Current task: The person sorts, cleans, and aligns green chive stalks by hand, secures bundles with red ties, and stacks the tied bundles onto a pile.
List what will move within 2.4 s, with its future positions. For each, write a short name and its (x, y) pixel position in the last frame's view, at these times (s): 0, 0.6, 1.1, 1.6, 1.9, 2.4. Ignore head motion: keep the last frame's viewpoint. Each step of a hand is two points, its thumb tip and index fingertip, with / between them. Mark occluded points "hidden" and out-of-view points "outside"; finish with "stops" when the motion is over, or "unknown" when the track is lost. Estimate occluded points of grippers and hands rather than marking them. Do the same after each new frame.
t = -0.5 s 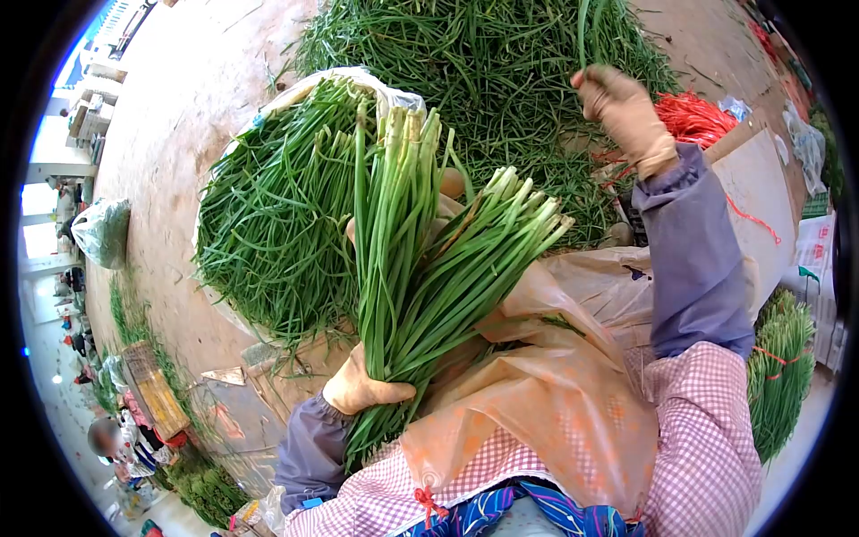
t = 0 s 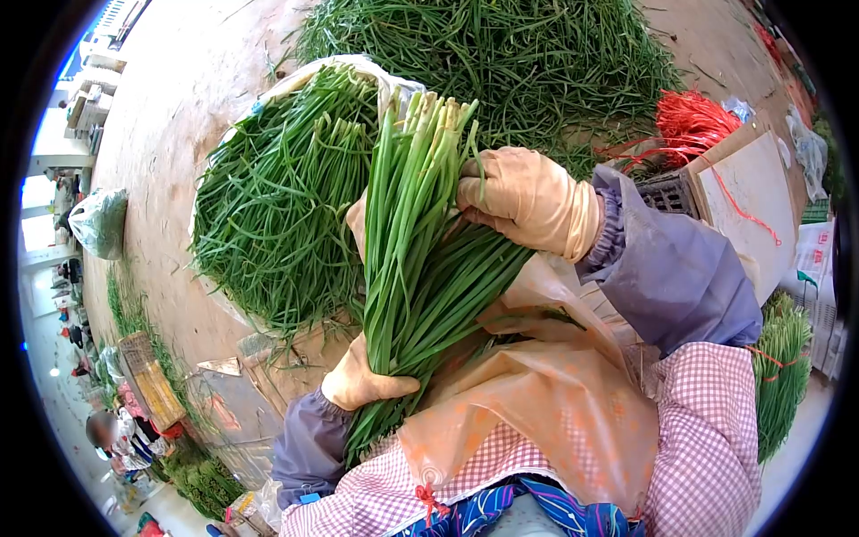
bunch of green chives: (413, 262) (422, 260) (425, 257) (429, 257) (436, 249) (452, 247)
left hand: (418, 390)/(422, 330) (420, 390)/(418, 323) (420, 388)/(420, 325) (420, 385)/(423, 330) (423, 385)/(418, 318) (433, 383)/(416, 310)
right hand: (471, 218)/(468, 205) (574, 128)/(570, 112) (534, 119)/(521, 130) (520, 122)/(509, 117) (479, 177)/(478, 178) (488, 224)/(478, 217)

